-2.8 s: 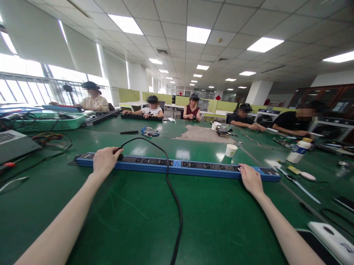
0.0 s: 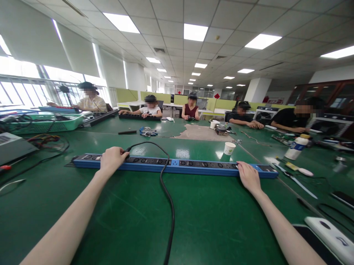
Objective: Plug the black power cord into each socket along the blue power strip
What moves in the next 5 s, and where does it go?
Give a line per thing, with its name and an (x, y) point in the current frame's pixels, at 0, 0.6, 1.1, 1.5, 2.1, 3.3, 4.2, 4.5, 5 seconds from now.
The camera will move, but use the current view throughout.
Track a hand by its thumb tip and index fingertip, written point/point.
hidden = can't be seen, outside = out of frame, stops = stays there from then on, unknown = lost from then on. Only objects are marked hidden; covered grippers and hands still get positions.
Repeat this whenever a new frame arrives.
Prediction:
black power cord: (162, 172) (162, 172) (163, 172) (162, 172) (162, 172) (167, 169) (175, 171) (175, 173) (186, 172)
left hand: (129, 152)/(125, 154) (131, 152)/(126, 154) (131, 152)/(126, 153) (131, 152)/(126, 153) (132, 154)/(126, 155) (138, 140)/(134, 139) (144, 151)/(143, 149) (144, 147)/(141, 152) (148, 158)/(147, 154)

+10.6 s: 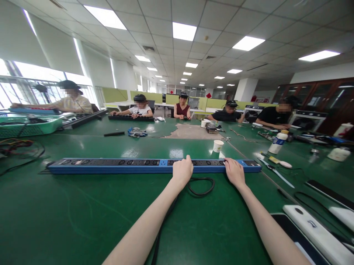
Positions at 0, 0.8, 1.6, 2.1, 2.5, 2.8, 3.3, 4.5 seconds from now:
black power cord: (199, 195) (186, 185) (191, 156) (181, 149) (179, 150) (179, 150) (179, 151) (180, 154)
left hand: (190, 163)/(188, 161) (190, 158)/(197, 153) (211, 172)/(208, 170) (179, 149)/(180, 149) (178, 154)/(177, 155) (178, 155)/(176, 159) (178, 157)/(176, 160) (178, 159)/(176, 161)
right hand: (228, 162)/(224, 160) (218, 155)/(214, 154) (210, 143)/(209, 142) (207, 157)/(208, 156) (205, 156)/(206, 155) (201, 156)/(201, 154) (199, 157)/(200, 155) (196, 154)/(199, 158)

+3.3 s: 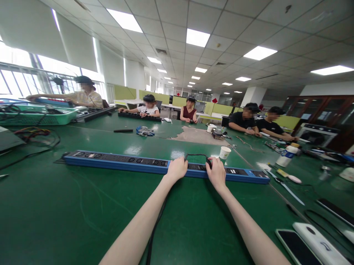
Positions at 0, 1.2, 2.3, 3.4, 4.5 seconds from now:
black power cord: (189, 155) (189, 157) (195, 162) (197, 195) (200, 199)
left hand: (187, 161)/(184, 164) (187, 163)/(185, 164) (191, 169)/(188, 167) stops
right hand: (209, 163)/(209, 160) (206, 159)/(207, 164) (231, 166)/(230, 163) (233, 170)/(230, 165) (227, 168)/(227, 165)

